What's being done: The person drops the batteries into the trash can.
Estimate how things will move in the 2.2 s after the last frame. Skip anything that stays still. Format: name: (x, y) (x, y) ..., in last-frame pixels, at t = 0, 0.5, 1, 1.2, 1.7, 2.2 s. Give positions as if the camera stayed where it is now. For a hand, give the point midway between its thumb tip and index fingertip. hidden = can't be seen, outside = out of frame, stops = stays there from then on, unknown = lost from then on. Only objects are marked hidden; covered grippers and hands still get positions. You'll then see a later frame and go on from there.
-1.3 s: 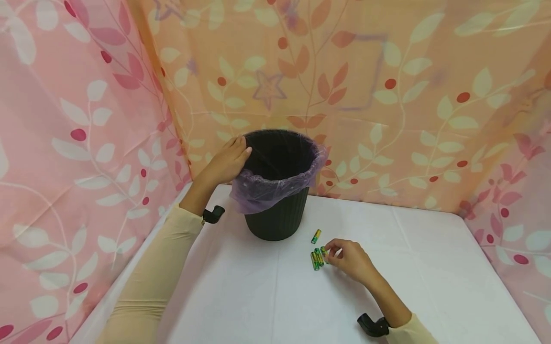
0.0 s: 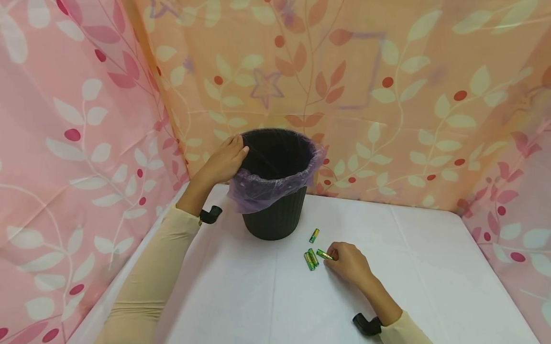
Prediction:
green and yellow battery: (325, 255) (326, 254) (329, 249) (330, 246) (329, 228) (319, 206)
right hand: (327, 262) (330, 259) (331, 251) (331, 247) (329, 229) (320, 207)

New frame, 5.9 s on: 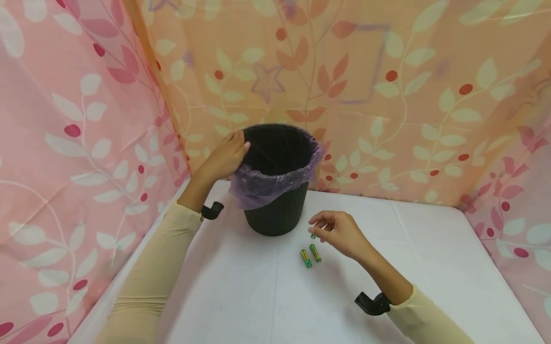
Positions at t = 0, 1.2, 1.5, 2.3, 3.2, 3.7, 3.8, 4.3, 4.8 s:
green and yellow battery: (315, 253) (315, 253) (315, 253) (315, 253) (315, 253) (314, 252) (314, 252) (316, 250) (320, 242)
right hand: (308, 229) (314, 252) (314, 253) (317, 260) (320, 264) (317, 262) (318, 261) (321, 257) (324, 249)

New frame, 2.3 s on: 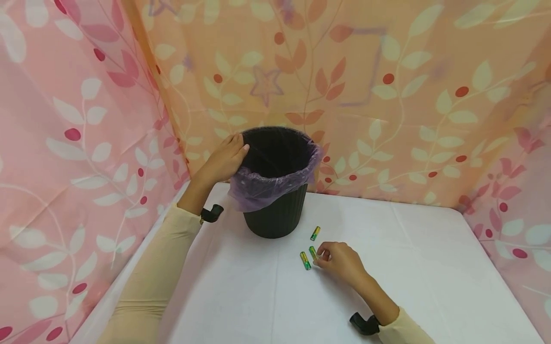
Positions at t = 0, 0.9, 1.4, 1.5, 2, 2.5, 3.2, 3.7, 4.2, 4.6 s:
green and yellow battery: (313, 254) (313, 254) (313, 253) (313, 253) (315, 252) (319, 244) (315, 228) (309, 208) (304, 179) (300, 162)
right hand: (316, 262) (319, 265) (317, 264) (317, 263) (320, 259) (323, 251) (323, 237) (320, 217) (313, 188) (308, 169)

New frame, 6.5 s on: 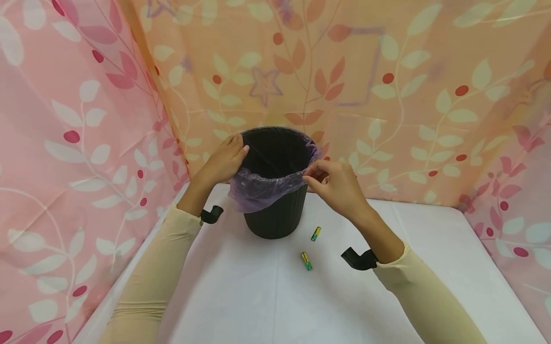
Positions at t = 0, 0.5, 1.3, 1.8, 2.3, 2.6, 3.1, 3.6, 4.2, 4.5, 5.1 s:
green and yellow battery: (316, 233) (316, 233) (316, 233) (316, 233) (316, 233) (316, 233) (316, 233) (318, 237) (324, 243) stops
right hand: (304, 180) (309, 205) (314, 235) (317, 239) (319, 240) (318, 240) (319, 240) (319, 241) (323, 246) stops

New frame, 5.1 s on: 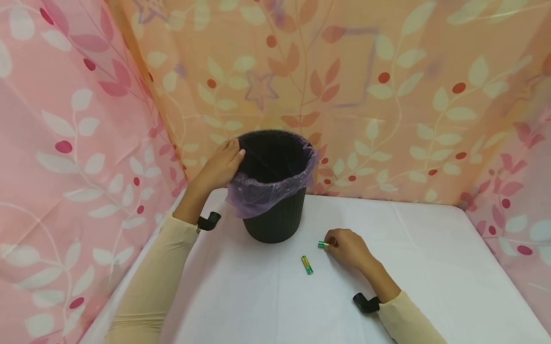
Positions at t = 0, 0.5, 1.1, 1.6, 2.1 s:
green and yellow battery: (325, 245) (326, 239) (329, 227) (330, 204) (317, 171)
right hand: (325, 248) (324, 243) (326, 231) (328, 207) (316, 177)

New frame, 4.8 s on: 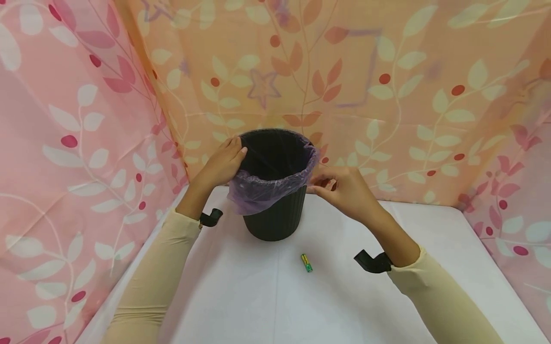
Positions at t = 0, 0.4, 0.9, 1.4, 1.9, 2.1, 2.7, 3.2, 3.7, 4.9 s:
right hand: (309, 189) (315, 213) (316, 240) (314, 254) (312, 261) (311, 262) (309, 265) (310, 267) (310, 269) (318, 273)

